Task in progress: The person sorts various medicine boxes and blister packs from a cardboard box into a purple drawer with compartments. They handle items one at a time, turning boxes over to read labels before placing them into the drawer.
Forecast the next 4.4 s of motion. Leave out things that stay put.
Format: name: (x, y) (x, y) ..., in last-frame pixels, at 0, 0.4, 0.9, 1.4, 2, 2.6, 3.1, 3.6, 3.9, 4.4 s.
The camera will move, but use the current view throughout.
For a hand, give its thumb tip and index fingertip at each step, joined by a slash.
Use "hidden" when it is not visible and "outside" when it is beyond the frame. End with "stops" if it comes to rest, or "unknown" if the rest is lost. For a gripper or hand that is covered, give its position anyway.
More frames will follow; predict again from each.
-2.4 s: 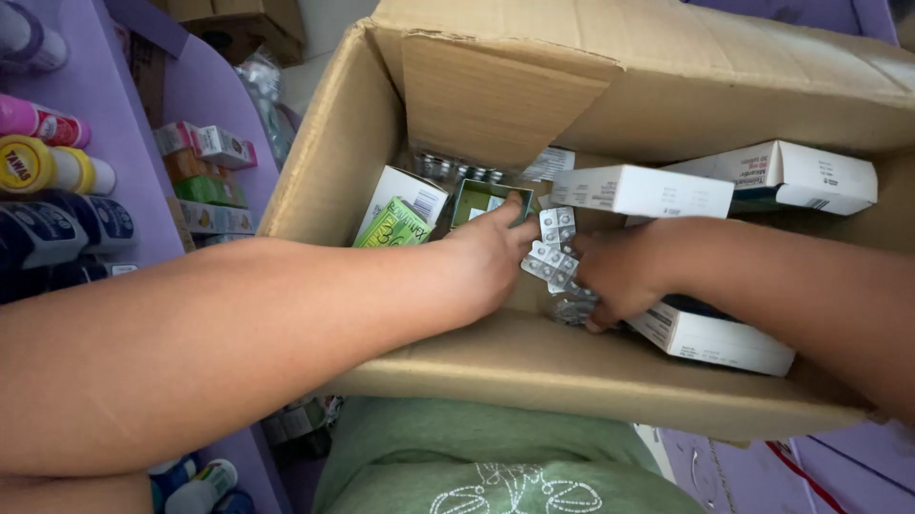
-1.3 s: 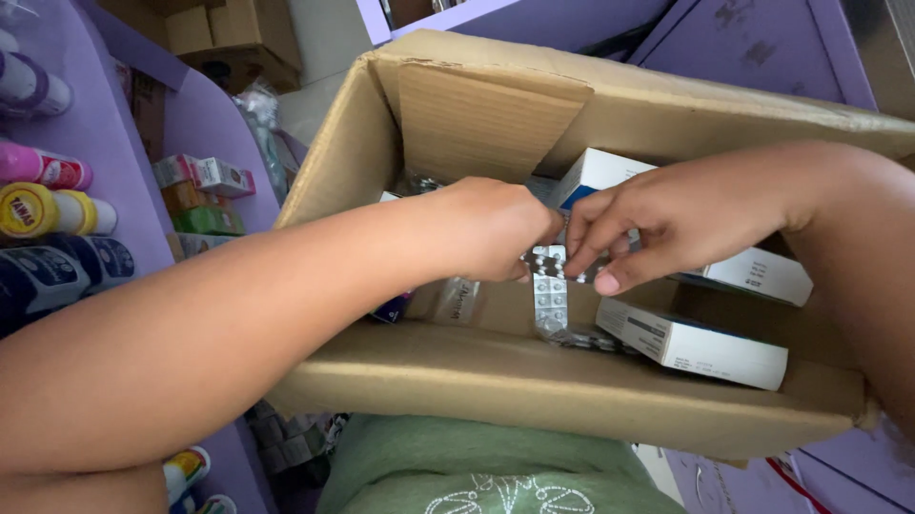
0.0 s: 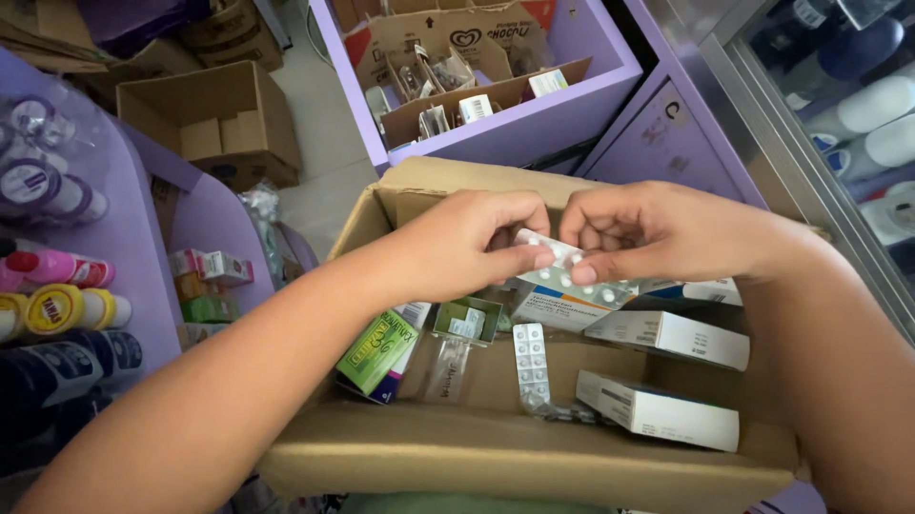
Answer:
silver blister pack of white pills with blue print: (575, 271) (541, 226) (562, 248) (564, 240) (558, 248) (578, 214) (606, 165) (581, 177) (546, 170) (544, 219)
left hand: (546, 263)/(530, 252) (522, 163)/(558, 256) (544, 242)/(566, 184) (549, 223)/(549, 196) (541, 205)/(538, 198) (535, 179)/(565, 203) (548, 218)/(547, 207) (525, 186)/(521, 183) (523, 179)/(509, 117) (524, 228)/(548, 149)
right hand: (577, 280)/(574, 269) (577, 253)/(573, 228) (583, 250)/(575, 228) (581, 212)/(586, 150) (581, 203)/(572, 177) (641, 177)/(678, 141) (676, 135)/(697, 86) (644, 177)/(639, 155) (590, 213)/(614, 195) (560, 234)/(603, 181)

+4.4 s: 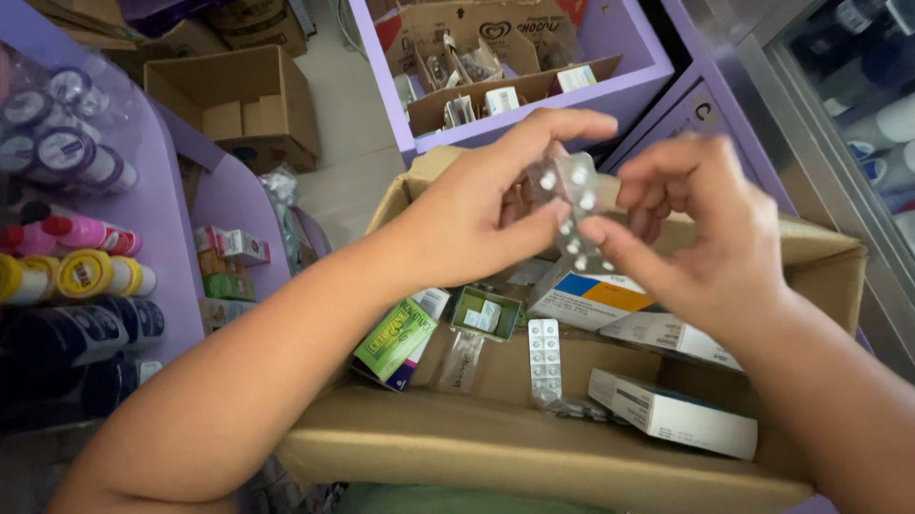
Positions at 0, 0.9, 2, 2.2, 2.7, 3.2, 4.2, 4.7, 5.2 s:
silver blister pack of white pills with blue print: (575, 211) (477, 291) hidden hidden hidden (488, 292) stops
silver blister pack of white pills with blue print: (545, 358) (545, 358) (545, 358) (545, 358) (545, 358) (546, 336) (556, 335) (570, 292) (591, 222)
left hand: (562, 214)/(596, 135) (459, 285)/(477, 283) (464, 275)/(460, 272) (462, 275)/(458, 272) (492, 302)/(485, 287) (501, 369)/(494, 370) (488, 361)/(483, 341) (550, 319)/(552, 279) (566, 249)/(562, 233)
right hand: (593, 225)/(642, 175) (511, 328)/(487, 308) (506, 340)/(474, 293) (506, 341)/(475, 290) (536, 340)/(512, 327) (597, 345)/(571, 340) (575, 349)/(561, 341) (622, 273)/(592, 258) (637, 205)/(640, 172)

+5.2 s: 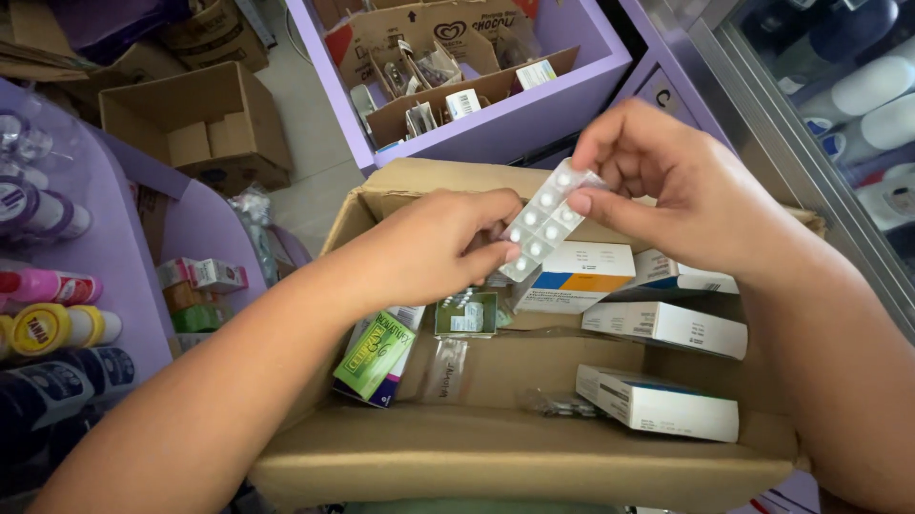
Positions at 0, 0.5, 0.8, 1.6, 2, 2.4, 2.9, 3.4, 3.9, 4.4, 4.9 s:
silver blister pack of white pills with blue print: (548, 220) (551, 199) (559, 183) (547, 154) (543, 160) (556, 152) (552, 151) (516, 192) (532, 220) (464, 306) (450, 296)
left hand: (518, 255)/(514, 238) (525, 241)/(538, 162) (531, 254)/(547, 158) (511, 192)/(516, 116) (508, 195)/(518, 112) (516, 209)/(522, 124) (504, 203)/(517, 120) (524, 229)/(521, 199) (506, 252)/(491, 238) (423, 311)/(437, 293) (394, 296)/(404, 293)
right hand: (581, 203)/(580, 171) (590, 174)/(572, 148) (599, 165)/(592, 135) (599, 184)/(615, 152) (587, 192)/(607, 164) (611, 167)/(621, 138) (609, 165)/(614, 142) (525, 210)/(555, 173) (512, 262)/(524, 188) (478, 317)/(474, 296) (464, 311)/(468, 275)

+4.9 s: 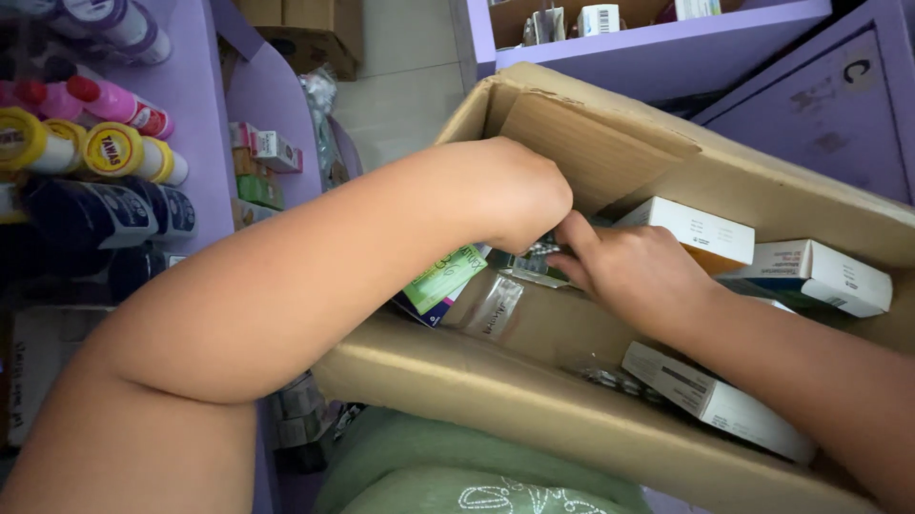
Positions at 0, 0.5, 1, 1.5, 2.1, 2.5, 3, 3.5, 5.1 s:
small open green box with handwritten label: (529, 266) (529, 266) (529, 266) (539, 233) (544, 253) (540, 243) (549, 251) (611, 234) outside
left hand: (501, 228)/(507, 228) (497, 249)/(490, 242) (436, 334)/(432, 332) (444, 321)/(444, 319) (480, 303)/(494, 286) (480, 282)/(495, 268) (490, 273)/(508, 266) (570, 253)/(595, 235) unknown
right hand: (557, 267)/(575, 232) (538, 299)/(543, 275) (540, 341)/(525, 318) (550, 331)/(502, 286) (594, 325)/(555, 286) (599, 323)/(559, 281) (610, 330)/(565, 284) (674, 292)/(719, 253) outside

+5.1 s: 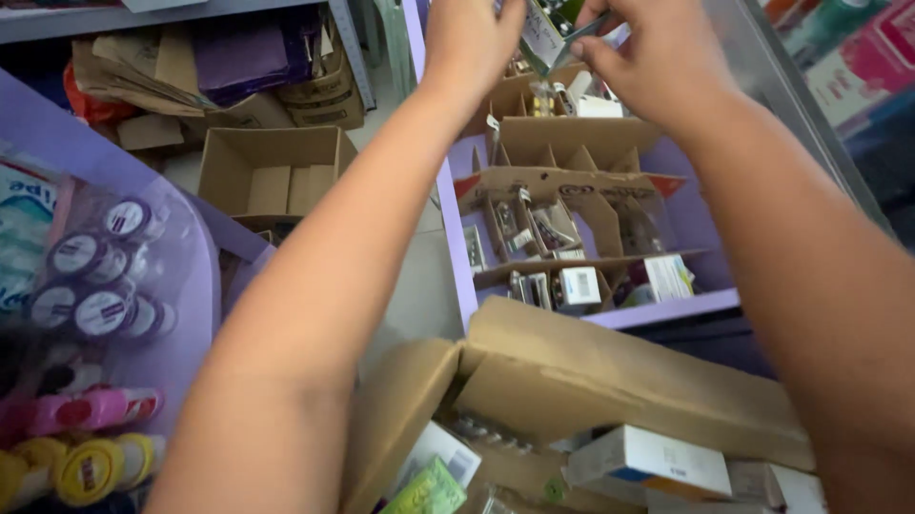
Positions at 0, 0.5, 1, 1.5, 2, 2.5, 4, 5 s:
small open green box with handwritten label: (549, 31) (509, 42) (485, 61) (490, 72) (498, 80) (491, 83) (475, 119) hidden
right hand: (583, 55)/(589, 29) (520, 76)/(535, 56) (495, 102)/(504, 85) (493, 113)/(504, 103) (506, 118)/(519, 106) (497, 124)/(489, 108) (495, 138)/(490, 130) (517, 149)/(520, 143)

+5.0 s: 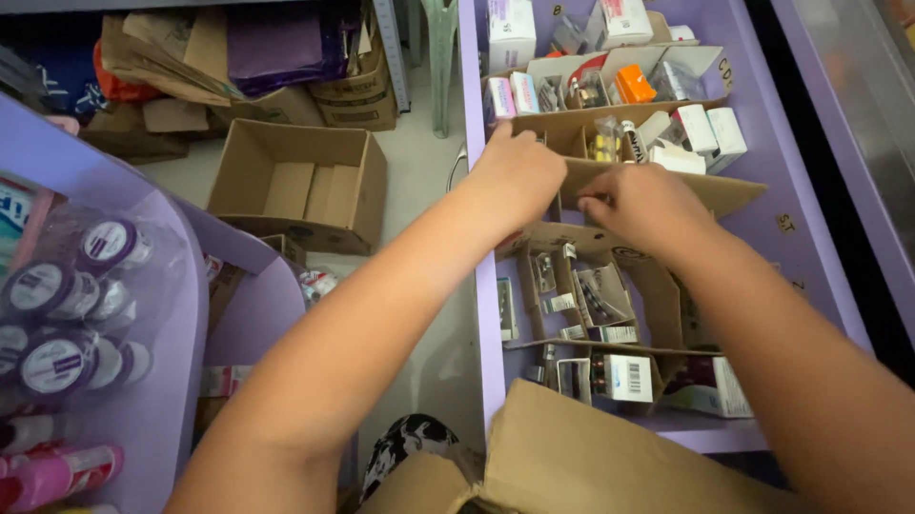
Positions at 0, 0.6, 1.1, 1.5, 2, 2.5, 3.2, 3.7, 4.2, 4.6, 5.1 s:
small open white and blue box of blister packs: (506, 308) (506, 308) (514, 323) (527, 320) (532, 315) (550, 304) (578, 220) (550, 181) (535, 183) stops
left hand: (533, 186)/(535, 187) (557, 229)/(552, 236) (539, 241)/(536, 245) (520, 261)/(519, 262) (514, 295)/(515, 271) (532, 261)/(546, 242) (569, 271)/(579, 162) (551, 230)/(522, 128) (549, 230)/(514, 129) (544, 219)/(508, 146) (541, 230)/(508, 140)
right hand: (587, 207)/(590, 198) (579, 268)/(578, 257) (531, 322)/(517, 307) (543, 317)/(521, 305) (553, 308)/(528, 295) (563, 285)/(552, 271) (591, 210)/(589, 195) (553, 227)/(557, 192) (539, 241)/(536, 199) (531, 253)/(537, 193) (536, 245)/(533, 203)

